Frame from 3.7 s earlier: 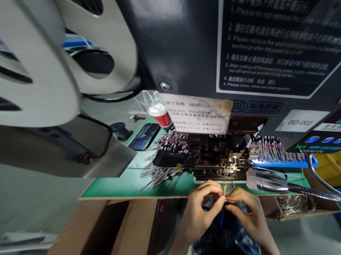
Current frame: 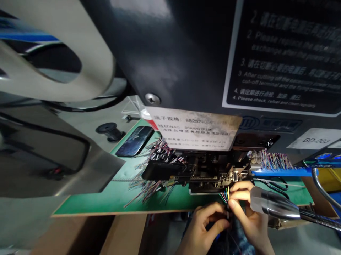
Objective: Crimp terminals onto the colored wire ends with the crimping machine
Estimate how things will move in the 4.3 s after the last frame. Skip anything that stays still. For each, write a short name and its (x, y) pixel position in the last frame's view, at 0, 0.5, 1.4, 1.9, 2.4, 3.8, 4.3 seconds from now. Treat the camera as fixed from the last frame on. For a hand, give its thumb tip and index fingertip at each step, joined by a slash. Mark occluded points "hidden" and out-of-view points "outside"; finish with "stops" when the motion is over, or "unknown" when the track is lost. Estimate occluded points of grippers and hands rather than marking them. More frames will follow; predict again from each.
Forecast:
short cable with colored wire ends: (228, 208) (228, 210) (228, 205) stops
left hand: (231, 219)/(231, 222) (234, 227)/(229, 223) (233, 216)/(229, 215) (233, 206)/(232, 207) (231, 207)/(232, 206) (232, 207)/(233, 208) (233, 213)/(230, 214)
right hand: (230, 199)/(225, 203) (229, 201)/(227, 202) (229, 193)/(226, 193) (230, 190)/(226, 187) stops

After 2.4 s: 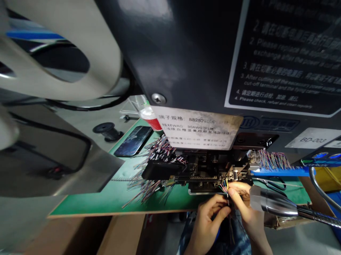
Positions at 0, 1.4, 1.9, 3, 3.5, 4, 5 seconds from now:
short cable with colored wire ends: (228, 200) (229, 201) (228, 203) (229, 202) (225, 211) (229, 204) (228, 206)
left hand: (231, 206)/(231, 206) (231, 206)/(232, 207) (232, 212)/(229, 213) (232, 207)/(231, 208) (230, 228)/(226, 226) (233, 214)/(230, 214) (226, 211)/(230, 215)
right hand: (229, 188)/(225, 187) (230, 189)/(225, 188) (229, 191)/(224, 188) (229, 187)/(225, 186) (227, 199)/(225, 203) (230, 191)/(227, 191) (230, 199)/(225, 198)

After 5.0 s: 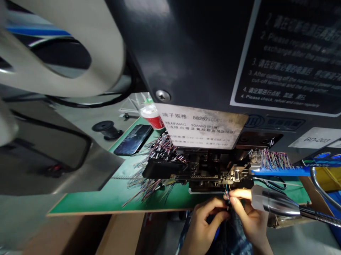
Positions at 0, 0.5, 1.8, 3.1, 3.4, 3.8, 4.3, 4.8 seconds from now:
short cable with colored wire ends: (229, 205) (231, 217) (231, 222) (228, 202) (227, 212) (229, 206) (228, 198) (227, 197)
left hand: (227, 211)/(231, 215) (233, 218)/(235, 224) (232, 232)/(230, 241) (229, 208)/(230, 208) (230, 221)/(227, 224) (228, 212)/(231, 215) (223, 200)/(230, 204) (222, 201)/(229, 203)
right hand: (231, 198)/(226, 197) (235, 215)/(232, 217) (236, 219)/(230, 219) (230, 188)/(225, 185) (229, 198)/(226, 201) (232, 195)/(230, 193) (232, 187)/(227, 187) (229, 187)/(225, 185)

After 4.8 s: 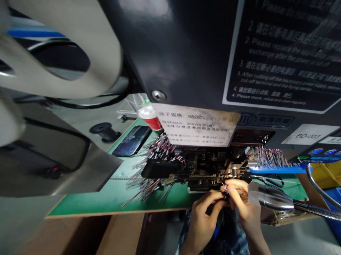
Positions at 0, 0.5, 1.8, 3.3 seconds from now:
short cable with colored wire ends: (226, 196) (224, 211) (224, 211) (224, 204)
left hand: (221, 199)/(227, 201) (226, 215)/(220, 222) (223, 216)/(221, 222) (221, 207)/(226, 210)
right hand: (228, 185)/(223, 183) (227, 199)/(224, 201) (226, 200)/(227, 203) (227, 189)/(225, 189)

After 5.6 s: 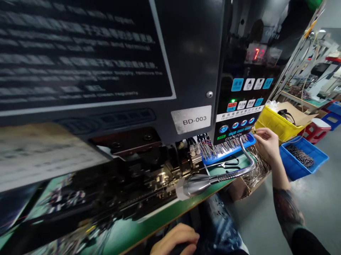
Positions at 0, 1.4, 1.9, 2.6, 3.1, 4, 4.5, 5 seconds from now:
short cable with colored wire ends: hidden outside (175, 233) (182, 227) (177, 224) (175, 229) (171, 231) (170, 235)
right hand: (253, 135)/(256, 133) (192, 253)/(190, 248) (174, 243)/(168, 239) (181, 233)/(177, 231) (179, 228)/(172, 220) (177, 226)/(173, 226) (175, 230)/(175, 228) (172, 242)/(170, 239)

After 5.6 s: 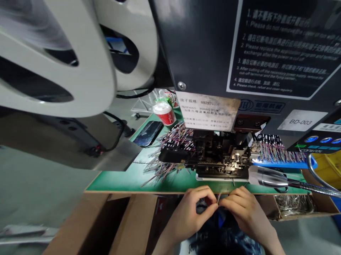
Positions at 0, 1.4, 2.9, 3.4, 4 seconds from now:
short cable with colored wire ends: (218, 203) (226, 192) (230, 181) (229, 186) (229, 182)
left hand: (217, 202)/(215, 212) (234, 205)/(232, 207) (231, 189)/(234, 190) (234, 197)/(234, 200) (232, 192)/(231, 193)
right hand: (224, 205)/(215, 207) (230, 195)/(227, 191) (230, 174)/(227, 173) (230, 178)/(227, 182) (230, 172)/(225, 172)

